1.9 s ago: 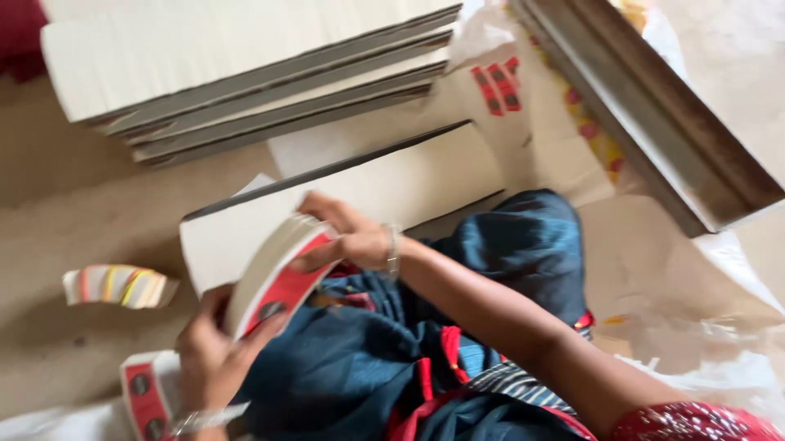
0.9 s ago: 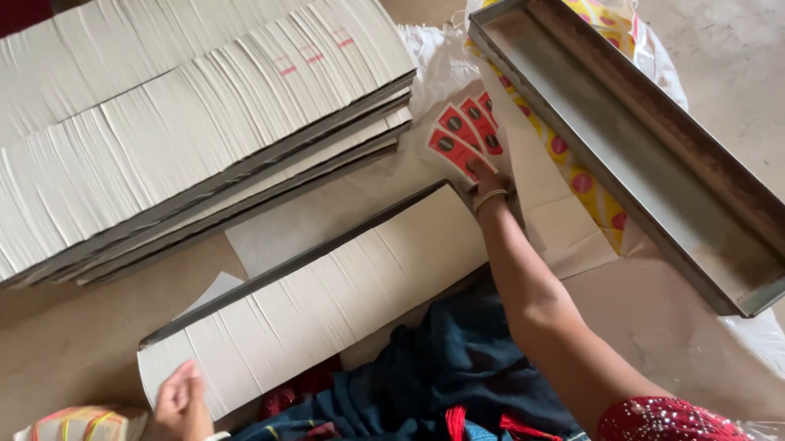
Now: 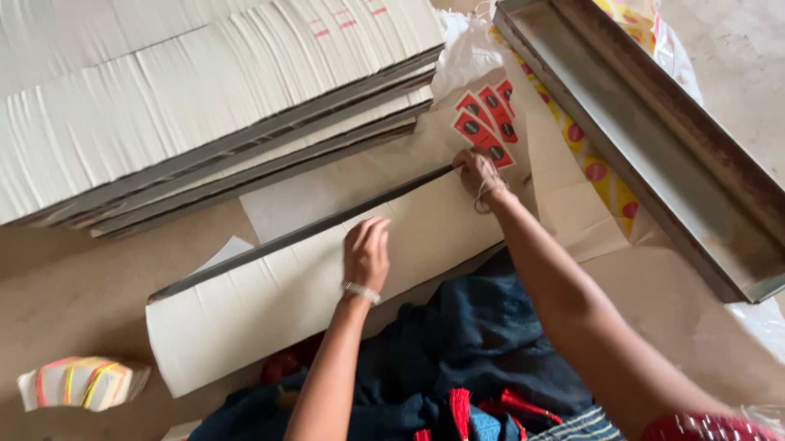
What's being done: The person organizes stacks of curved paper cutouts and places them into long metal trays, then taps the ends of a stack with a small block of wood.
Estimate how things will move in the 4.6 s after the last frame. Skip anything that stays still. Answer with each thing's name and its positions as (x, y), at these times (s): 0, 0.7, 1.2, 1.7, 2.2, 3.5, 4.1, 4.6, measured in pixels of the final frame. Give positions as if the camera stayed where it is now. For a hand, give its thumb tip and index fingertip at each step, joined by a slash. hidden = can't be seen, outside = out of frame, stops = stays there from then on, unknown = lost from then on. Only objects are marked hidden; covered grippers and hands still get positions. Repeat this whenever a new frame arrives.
left hand: (383, 232)/(385, 220) (436, 179)/(442, 172) (444, 171)/(442, 174) (465, 184)/(450, 166) (321, 264)/(279, 252) (199, 298)/(180, 283) (223, 281)/(222, 272) (281, 288)/(273, 265)
right hand: (468, 163)/(459, 157) (479, 208)/(479, 200) (486, 201)/(487, 193) (488, 193)/(494, 181) (419, 206)/(426, 174) (381, 225)/(380, 193) stops

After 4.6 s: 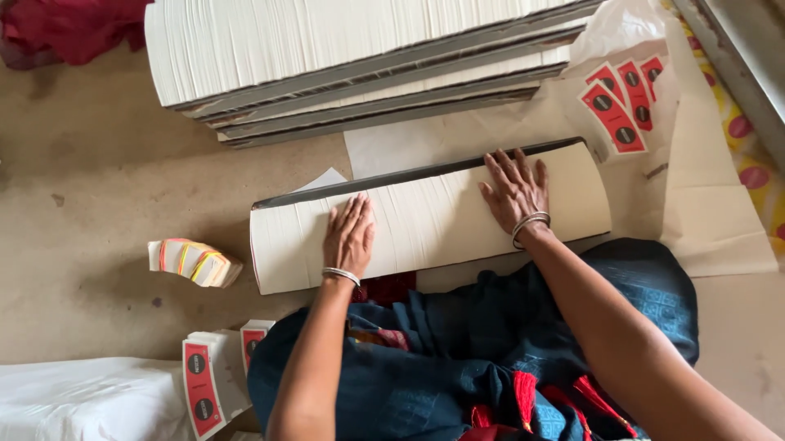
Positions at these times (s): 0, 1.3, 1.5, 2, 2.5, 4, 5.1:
left hand: (371, 223)/(368, 199) (449, 234)/(449, 202) (340, 225)/(315, 202) (334, 228)/(302, 207) (323, 211)/(311, 194) (500, 205)/(501, 175) (576, 210)/(572, 194)
right hand: (483, 186)/(491, 154) (570, 185)/(599, 166) (577, 187)/(604, 175) (578, 184)/(599, 177) (578, 181)/(601, 176) (538, 222)/(569, 190) (607, 127)/(651, 98)

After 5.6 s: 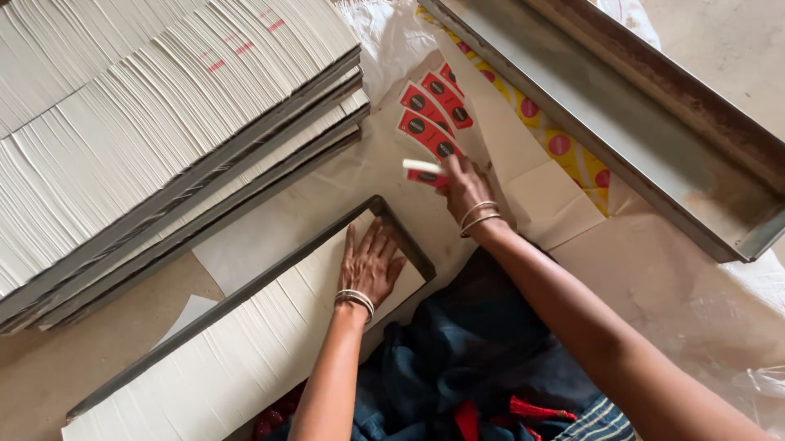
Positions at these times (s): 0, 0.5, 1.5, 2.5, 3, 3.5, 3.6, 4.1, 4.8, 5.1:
long metal tray filled with paper cutouts: (251, 337) (251, 337) (251, 337) (251, 337) (251, 337) (242, 359) (248, 356) (297, 307) (261, 348) (261, 348)
wood-colored block with rubber bands: outside outside outside outside outside outside outside outside (311, 294) (367, 149)
thin stack of red curved paper cutouts: (434, 175) (447, 175) (401, 240) hidden hidden hidden hidden hidden hidden hidden
left hand: (404, 257)/(397, 236) (400, 259)/(394, 241) (386, 260)/(389, 236) (368, 209)/(364, 202) (336, 293)/(310, 269) (92, 439)/outside (94, 431)/outside (102, 430)/outside (210, 399)/(187, 387) (137, 436)/outside
right hand: (445, 190)/(448, 166) (418, 192)/(421, 173) (392, 233)/(400, 225) (421, 273)/(432, 263) (411, 262)/(421, 242) (370, 213)/(369, 206) (381, 215)/(385, 194) (411, 181)/(425, 186) (263, 337)/(265, 292) (340, 200)/(361, 131)

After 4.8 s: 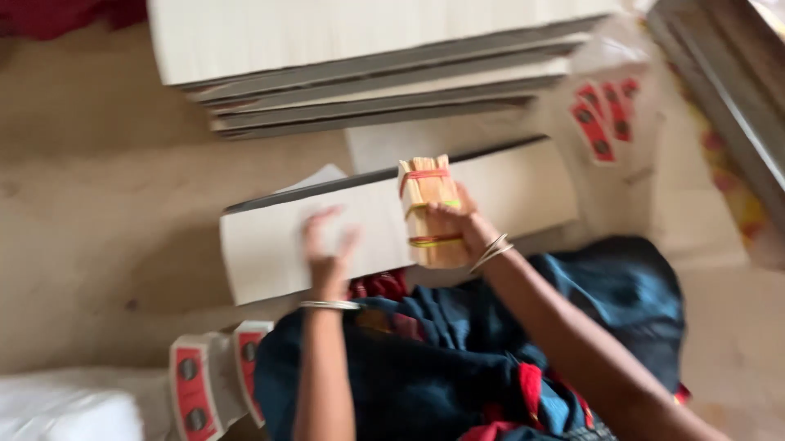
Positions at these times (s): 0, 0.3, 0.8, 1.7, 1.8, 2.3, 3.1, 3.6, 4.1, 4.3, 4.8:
wood-colored block with rubber bands: (432, 211) (608, 87) (559, 166) (464, 165) (465, 140) (411, 190) (276, 173) (303, 275) (271, 156) (301, 196) (274, 213)
left hand: (347, 237)/(332, 220) (247, 249)/(212, 257) (253, 241)/(218, 252) (243, 216)/(223, 224) (245, 217)/(225, 224) (223, 221)/(211, 224) (146, 312)/(135, 310) (114, 340)/(112, 330) (178, 259)/(175, 255) (188, 255)/(181, 251) (151, 292)/(141, 286)
right hand: (434, 201)/(434, 174) (585, 110)/(629, 64) (547, 175)/(560, 125) (443, 188)/(454, 136) (438, 175)/(458, 126) (380, 212)/(368, 167) (240, 225)/(200, 209) (274, 304)/(230, 293) (222, 204)/(196, 148) (237, 217)/(213, 174) (234, 261)/(202, 219)

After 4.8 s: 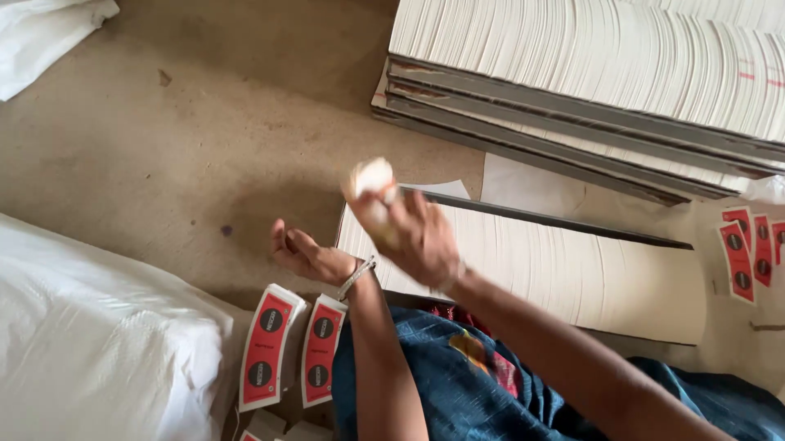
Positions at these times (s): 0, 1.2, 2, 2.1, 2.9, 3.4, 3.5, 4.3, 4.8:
wood-colored block with rubber bands: (375, 202) (661, 266) (579, 216) (596, 206) (473, 277) (653, 271) (720, 259) (686, 263) (641, 219)
left hand: (289, 235)/(279, 225) (464, 226)/(454, 201) (457, 220)/(448, 199) (458, 217)/(449, 196) (370, 186)/(372, 179) (380, 186)/(370, 190) (372, 187)/(361, 192) (345, 215)/(322, 221) (338, 207)/(316, 213)
right hand: (371, 238)/(365, 188) (635, 280)/(695, 245) (584, 232)/(616, 188) (578, 228)/(612, 190) (481, 320)/(489, 270) (646, 291)/(683, 256) (698, 279)/(749, 250) (684, 283)/(720, 244) (636, 246)/(678, 202)

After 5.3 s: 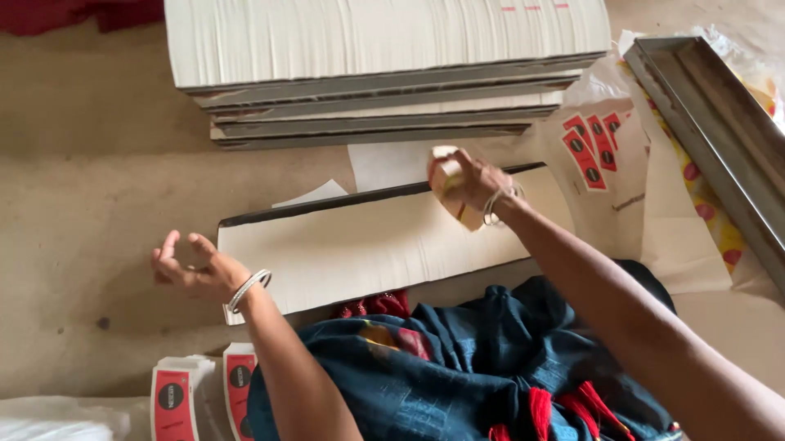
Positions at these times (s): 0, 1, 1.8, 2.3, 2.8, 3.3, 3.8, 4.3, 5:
long metal tray filled with paper cutouts: (395, 243) (395, 243) (409, 212) (410, 221) (408, 223) (406, 243) (410, 243) (403, 246) (388, 248)
wood-colored block with rubber bands: (454, 186) hidden (542, 21) stops
left hand: (188, 234)/(176, 238) (234, 236)/(215, 243) (186, 260)/(192, 267) (171, 294)/(194, 287) (167, 306)/(190, 289) (198, 274)/(184, 308) (322, 223)/(323, 224) (361, 220)/(356, 222) (541, 210)/(531, 178)

